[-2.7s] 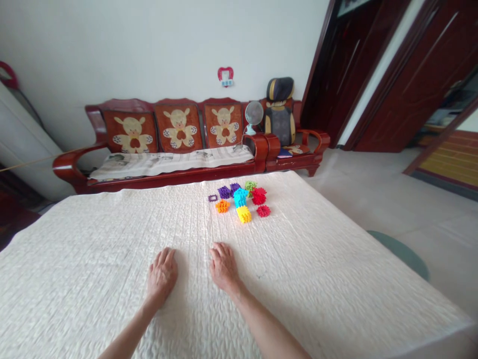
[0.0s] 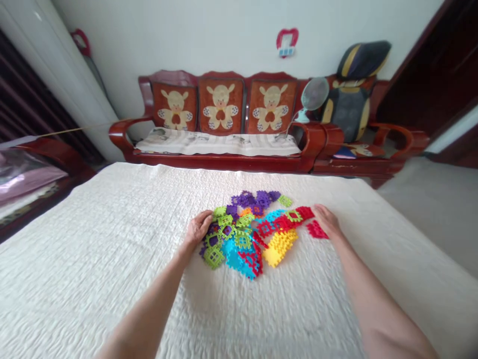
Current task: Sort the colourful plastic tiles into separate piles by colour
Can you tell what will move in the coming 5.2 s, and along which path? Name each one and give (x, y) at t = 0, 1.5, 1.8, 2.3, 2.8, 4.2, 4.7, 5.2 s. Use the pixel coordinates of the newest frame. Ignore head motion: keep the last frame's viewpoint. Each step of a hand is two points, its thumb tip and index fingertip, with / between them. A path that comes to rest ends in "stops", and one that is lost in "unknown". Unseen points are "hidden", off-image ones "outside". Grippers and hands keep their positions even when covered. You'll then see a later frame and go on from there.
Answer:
pile of colourful plastic tiles: (250, 234) (230, 249) (230, 249) (224, 246) (221, 241) (176, 234) (174, 230) (165, 228)
left hand: (212, 217)/(215, 215) (196, 210)/(199, 209) (197, 209)/(200, 209) (192, 210)/(196, 210) (267, 246)/(268, 236) (269, 309)/(270, 291) (185, 240)/(189, 234) (152, 225)/(157, 220)
right hand: (313, 204)/(311, 203) (256, 187)/(253, 188) (243, 190)/(241, 192) (273, 215)/(272, 208) (289, 234)/(293, 225) stops

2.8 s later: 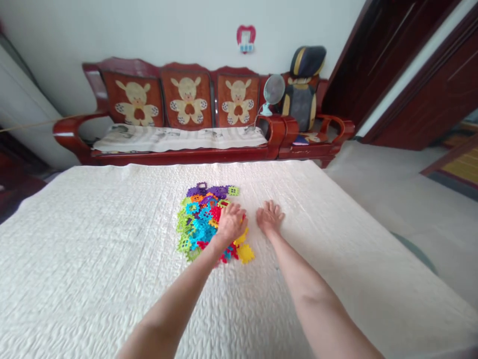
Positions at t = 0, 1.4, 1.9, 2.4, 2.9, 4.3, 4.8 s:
pile of colourful plastic tiles: (207, 223) (163, 226) (161, 223) (152, 223) (139, 227) (134, 232) (124, 233)
left hand: (245, 218)/(246, 212) (251, 263)/(251, 252) (174, 229)/(176, 224) (138, 222)/(141, 216) (238, 194)/(239, 187) (219, 223)/(222, 218) (174, 208)/(175, 204)
right hand: (262, 209)/(265, 202) (262, 207)/(266, 203) (262, 207)/(266, 202) (262, 208)/(265, 203) (262, 208)/(267, 203) (247, 221)/(247, 213) (249, 224)/(251, 214)

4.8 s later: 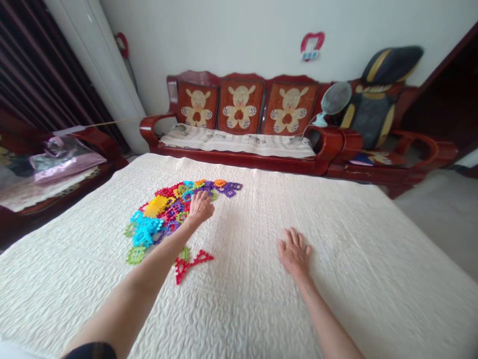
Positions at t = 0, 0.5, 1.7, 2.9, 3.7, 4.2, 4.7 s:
left hand: (211, 203)/(213, 199) (231, 189)/(231, 185) (218, 182)/(216, 180) (191, 261)/(195, 249) (205, 245)/(207, 237) (206, 238)/(208, 238) (186, 224)/(190, 221)

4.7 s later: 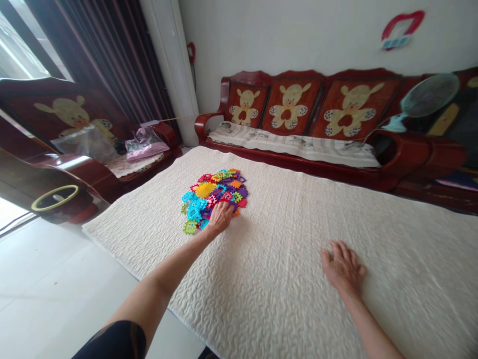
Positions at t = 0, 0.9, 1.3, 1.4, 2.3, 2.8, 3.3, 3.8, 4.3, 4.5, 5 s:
pile of colourful plastic tiles: (214, 197) (211, 198) (211, 198) (211, 197) (209, 202) (209, 204) (215, 204) (227, 210) (237, 214) (237, 214) (241, 216)
left hand: (230, 212)/(233, 211) (234, 210)/(237, 206) (221, 217)/(221, 204) (220, 215)/(220, 203) (214, 176)/(216, 178) (204, 171)/(202, 174) (236, 178)/(236, 181) (271, 193)/(271, 195) (227, 179)/(226, 181) (189, 180)/(189, 182) (208, 188)/(207, 189)
right hand: (328, 249)/(332, 242) (329, 249)/(332, 243) (269, 221)/(270, 212) (253, 213)/(254, 204) (245, 192)/(244, 190) (319, 228)/(319, 224) (323, 230)/(322, 226) (342, 233)/(339, 227) (339, 232)/(336, 226) stops

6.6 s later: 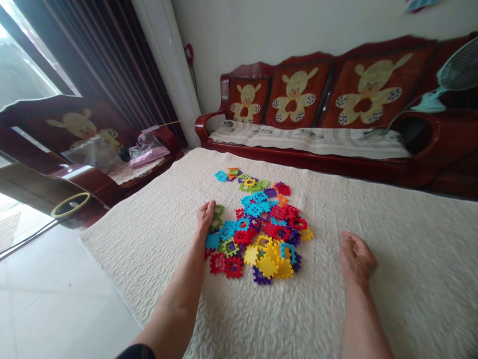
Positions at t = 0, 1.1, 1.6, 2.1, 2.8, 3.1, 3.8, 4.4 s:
pile of colourful plastic tiles: (257, 229) (270, 234) (267, 233) stops
light blue square frame tile: (221, 176) (221, 176) (221, 176) (221, 176) (221, 176) (221, 176) (242, 171) (250, 177)
left hand: (214, 201)/(217, 204) (253, 201)/(256, 202) (237, 170)/(232, 165) unknown

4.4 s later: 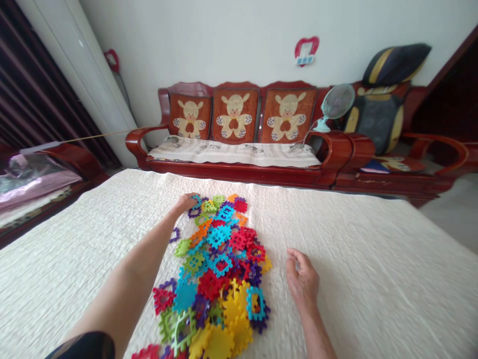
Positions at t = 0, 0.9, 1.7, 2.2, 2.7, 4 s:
left hand: (195, 201)/(199, 197) (228, 207)/(227, 199) (241, 204)/(235, 200) (230, 205)/(228, 206) (221, 207)/(218, 207) (164, 281)/(172, 266)
right hand: (292, 257)/(287, 251) (291, 257)/(287, 250) (293, 257)/(287, 250) (292, 256)/(287, 249) (292, 256)/(286, 249) (246, 304)/(260, 266)

